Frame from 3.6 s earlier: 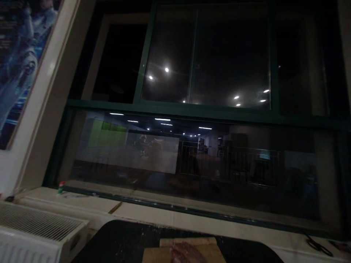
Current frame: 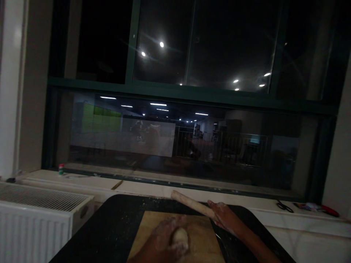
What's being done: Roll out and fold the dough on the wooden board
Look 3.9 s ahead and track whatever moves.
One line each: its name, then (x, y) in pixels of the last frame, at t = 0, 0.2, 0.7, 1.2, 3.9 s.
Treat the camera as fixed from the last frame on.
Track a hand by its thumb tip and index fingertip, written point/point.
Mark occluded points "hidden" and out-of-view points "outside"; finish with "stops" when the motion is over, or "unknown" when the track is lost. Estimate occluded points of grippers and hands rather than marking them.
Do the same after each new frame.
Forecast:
wooden rolling pin: (190, 209) (184, 218) (182, 234) (184, 247) (187, 255)
left hand: (176, 237)/(180, 218) (154, 199)/(157, 199) (161, 234)/(169, 220) (162, 240)/(171, 230) (161, 244)/(171, 231)

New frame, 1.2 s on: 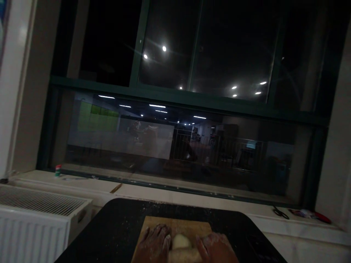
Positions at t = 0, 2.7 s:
wooden rolling pin: (185, 256) outside
right hand: (204, 247)/(196, 240) (208, 243)/(204, 247)

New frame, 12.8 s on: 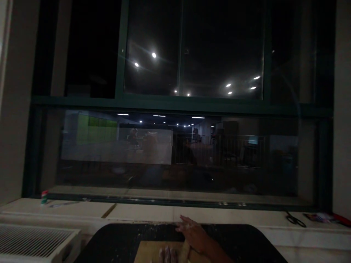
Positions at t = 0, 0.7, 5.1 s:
wooden rolling pin: (185, 252) (194, 262) (186, 250)
right hand: (180, 230)/(175, 232) (200, 243)/(192, 236) (202, 245)/(199, 238)

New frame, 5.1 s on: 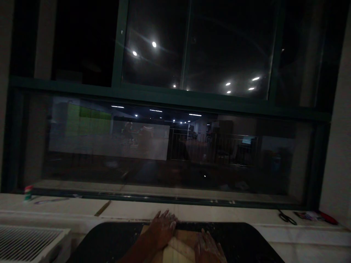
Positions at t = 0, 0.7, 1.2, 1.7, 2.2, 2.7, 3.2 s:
wooden rolling pin: (183, 248) (181, 245) (182, 257) (181, 250) (180, 244) outside outside
left hand: (170, 227)/(177, 221) (166, 230)/(177, 220) (167, 248)/(174, 233) unknown
right hand: (200, 243)/(196, 236) (198, 234)/(192, 227) (197, 251)/(191, 238) unknown

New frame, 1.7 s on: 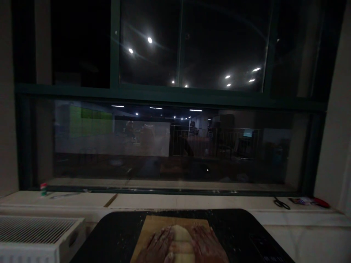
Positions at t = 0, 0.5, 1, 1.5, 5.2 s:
wooden rolling pin: (183, 234) (182, 229) (183, 253) (184, 258) (187, 261)

